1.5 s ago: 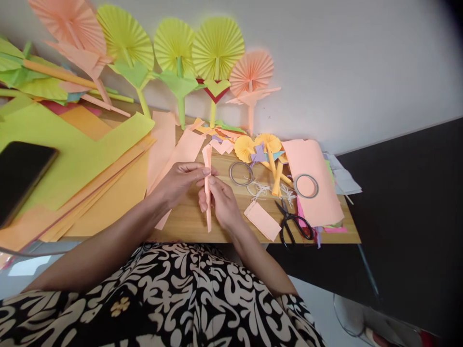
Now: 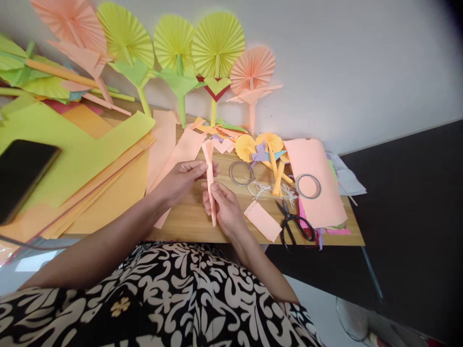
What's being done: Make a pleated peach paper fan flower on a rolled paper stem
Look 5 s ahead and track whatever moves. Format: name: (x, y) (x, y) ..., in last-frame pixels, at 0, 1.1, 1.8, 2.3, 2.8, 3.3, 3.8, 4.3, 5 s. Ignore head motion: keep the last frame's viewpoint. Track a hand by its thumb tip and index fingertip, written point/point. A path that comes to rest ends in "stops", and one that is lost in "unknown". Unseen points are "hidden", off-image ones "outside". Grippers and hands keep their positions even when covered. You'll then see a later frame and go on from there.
rolled peach paper stem with pleated tip: (211, 183) (195, 173) (202, 169) (206, 168) (211, 180) (211, 188) (210, 188) (207, 187) (198, 175)
left hand: (211, 165)/(215, 171) (192, 145)/(192, 153) (202, 153)/(205, 156) (211, 166)/(209, 168) (214, 169)/(212, 173) (212, 167)/(212, 173) (215, 169)/(214, 175) (214, 168)/(213, 173) (197, 152)/(196, 158)
right hand: (211, 182)/(202, 187) (202, 202)/(204, 221) (202, 196)/(198, 190) (203, 194)/(201, 191) (210, 184)/(202, 191) (216, 180)/(199, 186) (209, 181)/(204, 186) (202, 179)/(200, 191) (211, 231)/(212, 246)

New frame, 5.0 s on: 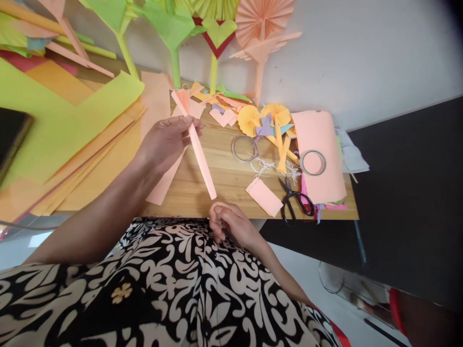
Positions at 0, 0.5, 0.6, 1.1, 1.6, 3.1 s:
rolled peach paper stem with pleated tip: (198, 147) (202, 146) (204, 146) (201, 147) (200, 135) (200, 139)
left hand: (196, 118)/(194, 127) (203, 123)/(204, 132) (203, 123)/(203, 131) (200, 123)/(197, 133) (203, 122)/(198, 138) (199, 118)/(202, 130)
right hand: (213, 206)/(214, 221) (206, 178)/(205, 167) (208, 174)/(205, 170) (207, 172)/(203, 173) (204, 158)/(198, 165) unknown

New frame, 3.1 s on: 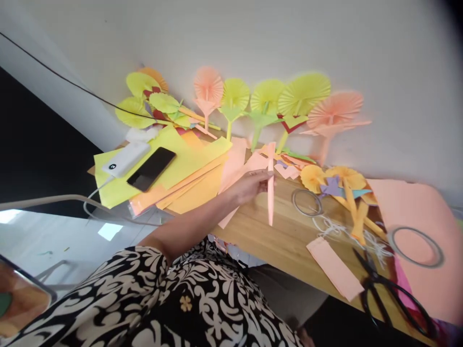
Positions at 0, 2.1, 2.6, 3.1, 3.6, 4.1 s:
rolled peach paper stem with pleated tip: (271, 185) (250, 213) (257, 220) (249, 236) (240, 213) (260, 236)
left hand: (276, 171)/(272, 179) (255, 206)/(256, 209) (263, 217)/(268, 217) (253, 216)/(254, 219) (245, 189)/(244, 196) (268, 217)/(265, 216)

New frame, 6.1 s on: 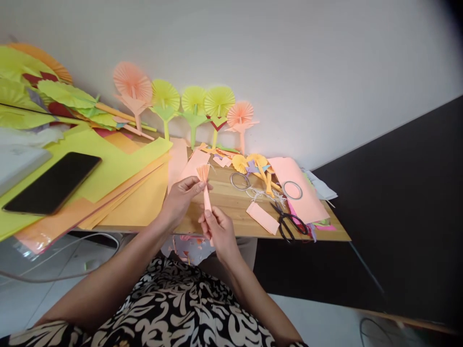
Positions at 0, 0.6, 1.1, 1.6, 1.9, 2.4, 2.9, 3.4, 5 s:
rolled peach paper stem with pleated tip: (207, 200) (214, 201) (218, 204) (213, 205) (211, 212) (211, 214) (211, 207) (223, 198) (183, 185)
left hand: (208, 181)/(206, 187) (200, 166)/(199, 173) (188, 156)/(184, 166) (209, 188)/(211, 192) (213, 190)/(211, 197) (212, 187)/(211, 190) (203, 175)/(201, 180) (184, 173)/(184, 175) unknown
right hand: (205, 208)/(199, 212) (218, 210)/(211, 223) (223, 211)/(215, 223) (214, 210)/(210, 207) (213, 215)/(205, 218) (212, 218)/(204, 222) (215, 217)/(210, 226) (224, 211)/(223, 203) (231, 234)/(226, 239)

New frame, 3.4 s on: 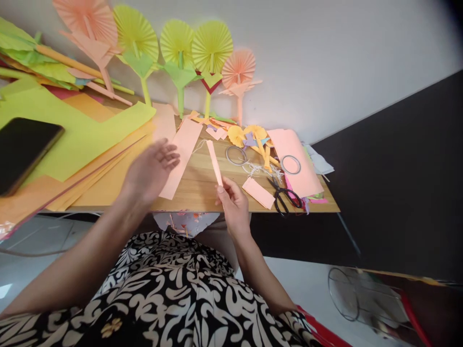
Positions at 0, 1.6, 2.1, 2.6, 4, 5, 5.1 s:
rolled peach paper stem with pleated tip: (218, 173) (172, 160) stops
small peach paper rectangle: (258, 193) (258, 193) (258, 193) (238, 197) (212, 194) (225, 190) (233, 179)
right hand: (218, 187)/(218, 179) (226, 210)/(220, 215) (246, 205)/(240, 205) (241, 206)/(239, 200) (229, 191)/(231, 197) (240, 185)/(243, 190) (248, 183)/(250, 188)

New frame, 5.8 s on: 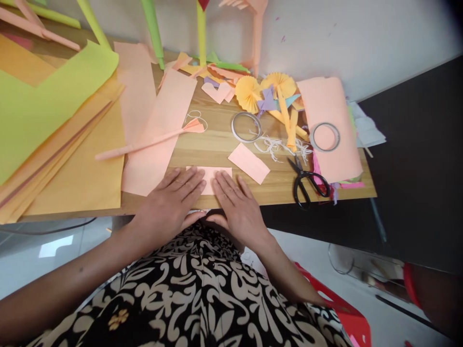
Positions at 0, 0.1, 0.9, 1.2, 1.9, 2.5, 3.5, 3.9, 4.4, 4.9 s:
small peach paper rectangle: (210, 180) (211, 181) (211, 182) (210, 180) (221, 187) stops
thin tape roll: (246, 126) (246, 126) (259, 116) (308, 103) (329, 110) (366, 137) (352, 138) (355, 136) (404, 153) (404, 164)
bunch of white strings: (280, 148) (280, 148) (280, 148) (280, 148) (285, 140) (293, 146) (299, 151) (287, 148) (275, 140) (282, 147)
left hand: (206, 209)/(208, 184) (205, 210)/(207, 185) (205, 210)/(208, 189) (204, 214)/(211, 189) (290, 136)/(287, 142) (281, 142)/(287, 137) (302, 152)/(305, 150) (276, 157)/(283, 150) (258, 120)/(253, 126) (264, 132)/(273, 130)
right hand: (206, 213)/(208, 182) (218, 209)/(221, 183) (253, 128)/(252, 133) (320, 103)/(314, 118) (356, 117)/(341, 128) (383, 147)/(366, 155) (369, 148)/(351, 158) (373, 148)/(355, 154) (411, 171)/(379, 180) (438, 187)/(395, 192)

